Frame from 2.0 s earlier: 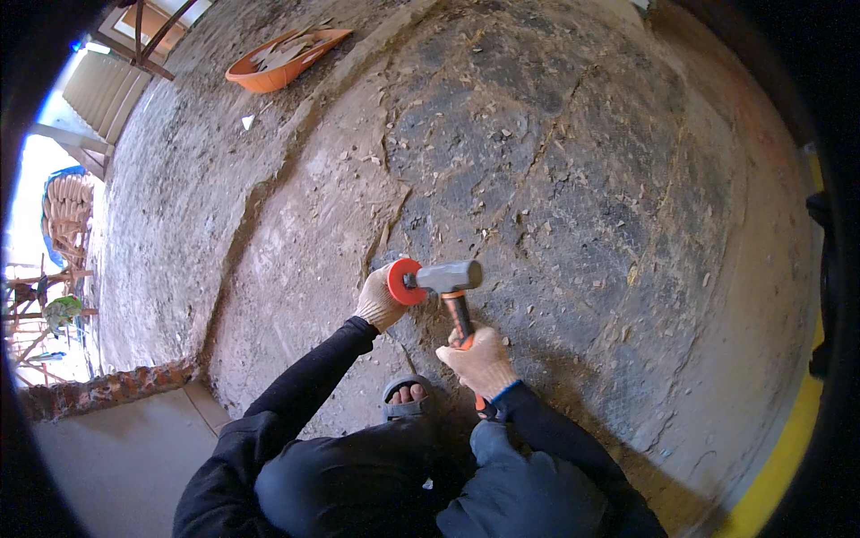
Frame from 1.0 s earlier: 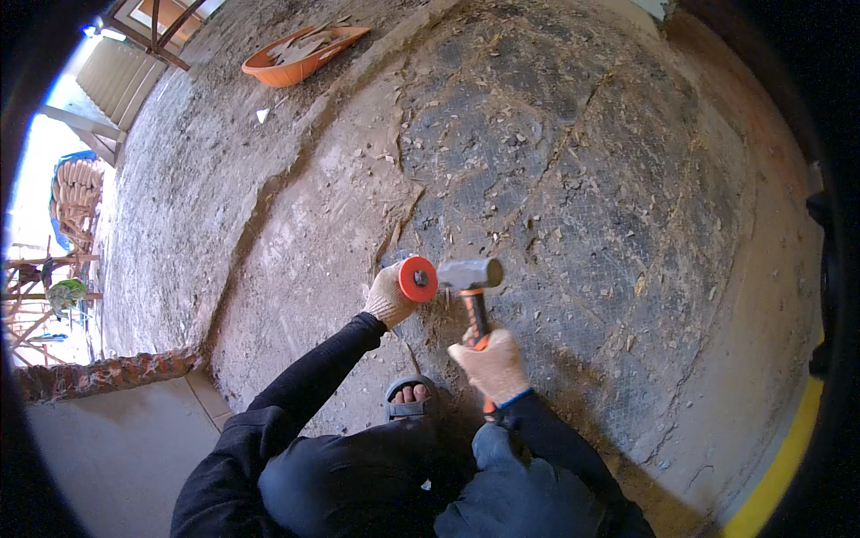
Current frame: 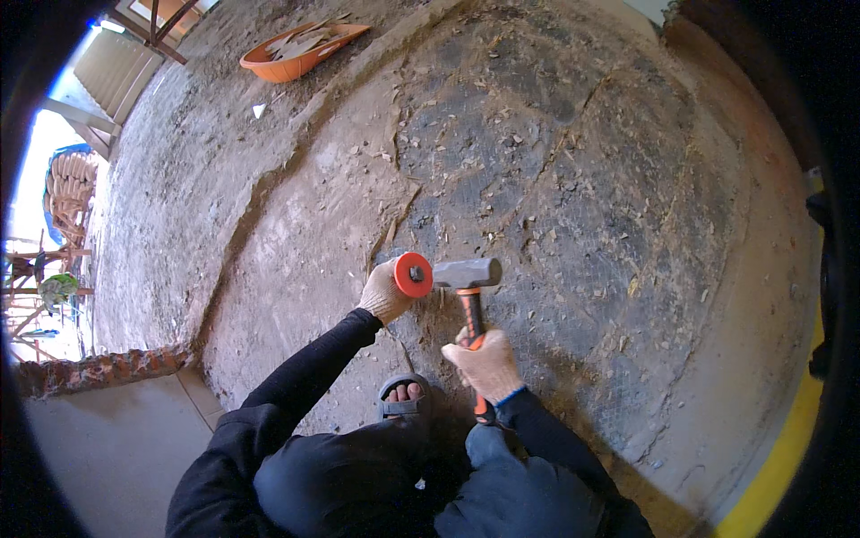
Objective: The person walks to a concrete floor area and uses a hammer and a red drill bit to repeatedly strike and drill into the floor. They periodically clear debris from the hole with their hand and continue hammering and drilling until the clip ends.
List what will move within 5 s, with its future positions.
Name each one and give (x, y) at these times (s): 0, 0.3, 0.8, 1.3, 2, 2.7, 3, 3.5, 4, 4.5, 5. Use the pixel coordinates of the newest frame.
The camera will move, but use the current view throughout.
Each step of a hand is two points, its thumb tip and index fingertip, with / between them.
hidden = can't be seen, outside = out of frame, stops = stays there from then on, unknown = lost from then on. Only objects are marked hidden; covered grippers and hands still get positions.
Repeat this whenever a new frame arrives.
sledge hammer with orange and black handle: (472, 307) (535, 286) (523, 287) (521, 290) (480, 295) (537, 274) (484, 293) (476, 295) (478, 293) (484, 288) (489, 287)
right hand: (449, 344)/(463, 344) (471, 308)/(485, 315) (464, 315)/(476, 321) (462, 318)/(473, 321) (458, 337)/(470, 333) (480, 307)/(494, 311) (461, 335)/(474, 333) (459, 339)/(471, 340) (459, 335)/(473, 334) stops

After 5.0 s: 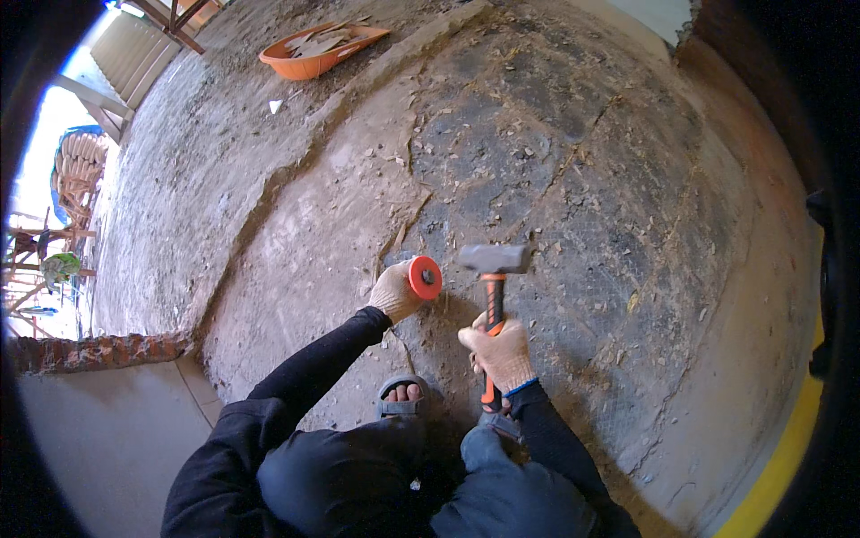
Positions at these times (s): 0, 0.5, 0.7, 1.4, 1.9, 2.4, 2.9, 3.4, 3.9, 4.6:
sledge hammer with orange and black handle: (493, 295) (488, 303) (468, 307) (468, 303) (461, 310) (477, 334) stops
small flat concrete shard: hidden hidden hidden hidden (369, 297) (369, 297) (366, 280) (365, 279) (354, 277) (284, 83)
left hand: (433, 290)/(429, 271) (437, 293)/(431, 274) (434, 295)/(430, 272) (416, 289)/(428, 269) (387, 285)/(391, 254) (382, 316)/(358, 283) (362, 311)/(354, 302) (370, 310)/(353, 285) (351, 292)/(340, 280) (299, 148)/(299, 134)
right hand: (462, 337)/(475, 335) (462, 341)/(474, 341) (451, 344)/(464, 342) (450, 343)/(464, 338) (444, 349)/(457, 349) (454, 363)/(464, 363) (454, 364)/(464, 364) (454, 364)/(464, 365) (455, 363)/(464, 367) (458, 362)/(470, 365)

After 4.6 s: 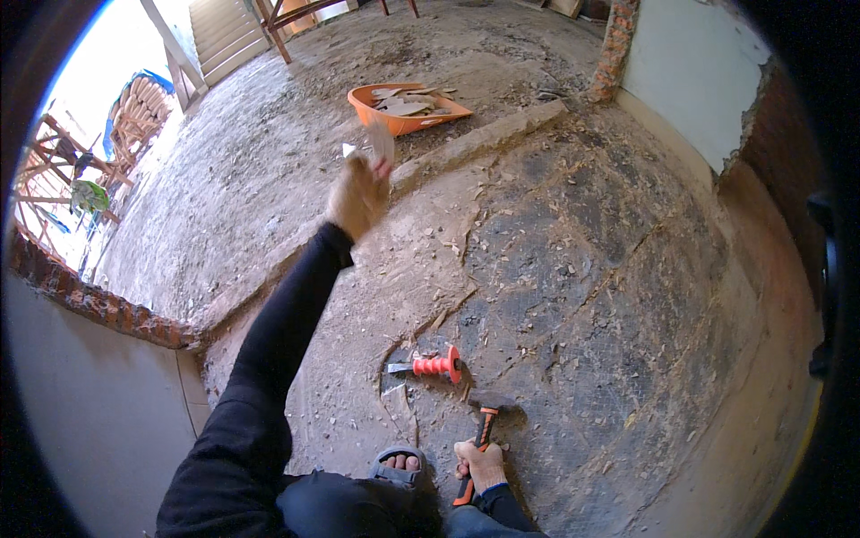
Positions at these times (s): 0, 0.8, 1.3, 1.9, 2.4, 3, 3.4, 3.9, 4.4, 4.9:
long flat concrete slab piece: (399, 413) (399, 413) (407, 420) (415, 429) (425, 439) (440, 440) (398, 272) hidden hidden hidden
left hand: (367, 205)/(371, 191) (395, 395)/(386, 371) (406, 413)/(393, 392) (412, 436)/(401, 404) (415, 448)/(429, 415) (421, 453)/(431, 425) (407, 285)/(393, 262) (449, 373)/(442, 349) (434, 398)/(435, 382) (429, 390)/(425, 370)
right hand: (458, 445)/(469, 450) (458, 447)/(466, 448) (457, 447)/(465, 449) (445, 458)/(460, 442) (435, 460)/(449, 445) (442, 453)/(463, 431) (472, 454)/(492, 442) (476, 452)/(480, 447) (457, 449)/(460, 451) (458, 445)/(464, 451)

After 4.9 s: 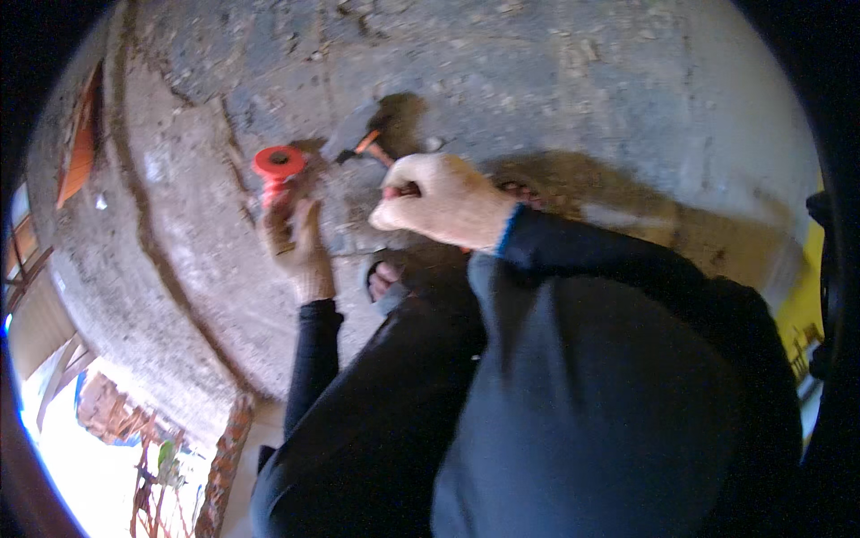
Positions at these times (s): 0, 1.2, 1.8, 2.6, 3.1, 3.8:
sledge hammer with orange and black handle: (378, 153) (372, 153) (422, 102) (430, 119) (397, 147) (367, 190)
chisel with red grip and hand guard: (277, 186) (388, 288) (346, 207) (313, 170) (293, 146) (277, 138)
left hand: (314, 201)/(288, 195) (422, 308)/(389, 266) (355, 214)/(353, 184) (313, 176)/(314, 155) (306, 159)/(299, 127) (293, 147)/(285, 118)
right hand: (381, 216)/(405, 204) (367, 156)/(386, 176) (424, 136)/(449, 141) (417, 161)/(441, 167) (371, 172)/(390, 185) (309, 220)/(323, 223)

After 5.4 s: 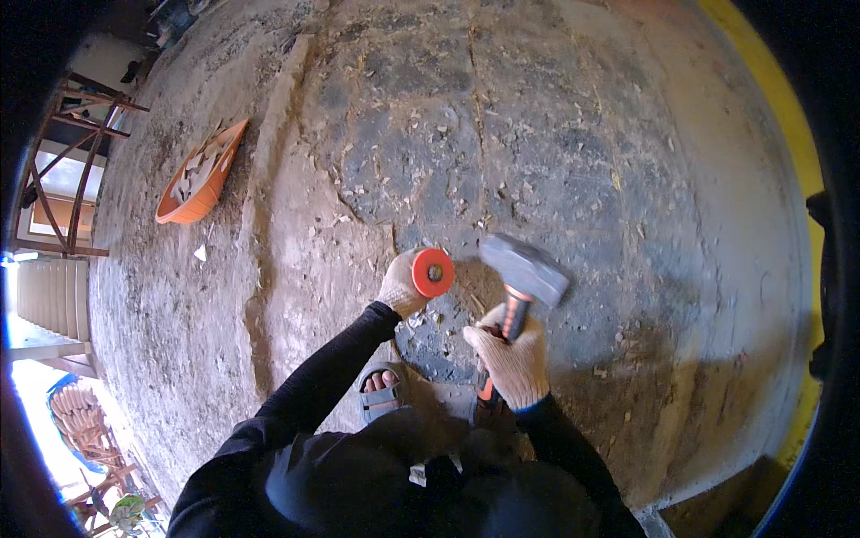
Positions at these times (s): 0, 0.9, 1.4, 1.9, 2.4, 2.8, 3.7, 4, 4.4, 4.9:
sledge hammer with orange and black handle: (515, 315) (517, 327) (473, 321) (489, 310) (507, 309) (502, 313) (498, 318) (506, 313) (525, 310) (528, 314)
right hand: (469, 331)/(480, 340) (463, 334)/(475, 344) (454, 341)/(464, 345) (461, 340)/(472, 344) (467, 336)/(477, 340) (464, 338)/(474, 342) (454, 330)/(464, 335) (460, 336)/(469, 341) (475, 324)/(484, 332) (468, 323)/(476, 328)

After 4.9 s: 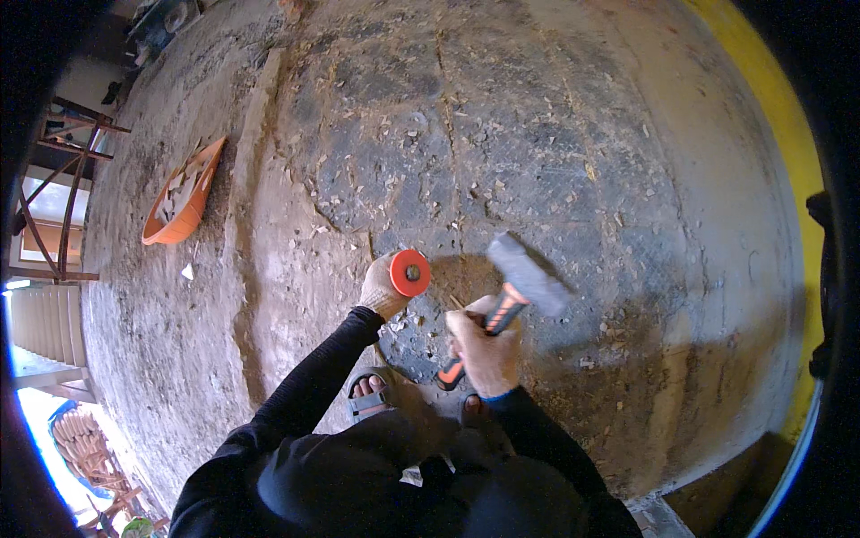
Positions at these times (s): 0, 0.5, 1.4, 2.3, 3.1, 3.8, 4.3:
sledge hammer with orange and black handle: (505, 311) (453, 310) (452, 309) (465, 310) (466, 305) (478, 357) (486, 354)
chisel with red grip and hand guard: (404, 274) (400, 273) (403, 271) (410, 274) (423, 277) (410, 313) (397, 309)
left hand: (421, 280)/(414, 263) (421, 281)/(417, 264) (424, 276)/(417, 258) (427, 282)/(421, 266) (438, 286)/(430, 267) (423, 324)/(410, 299) (380, 303)/(347, 293)
right hand: (446, 323)/(454, 328) (430, 336)/(444, 339) (434, 336)/(446, 341) (439, 339)/(451, 347) (441, 340)/(450, 340) (458, 383)/(466, 385) (467, 377)/(473, 382)

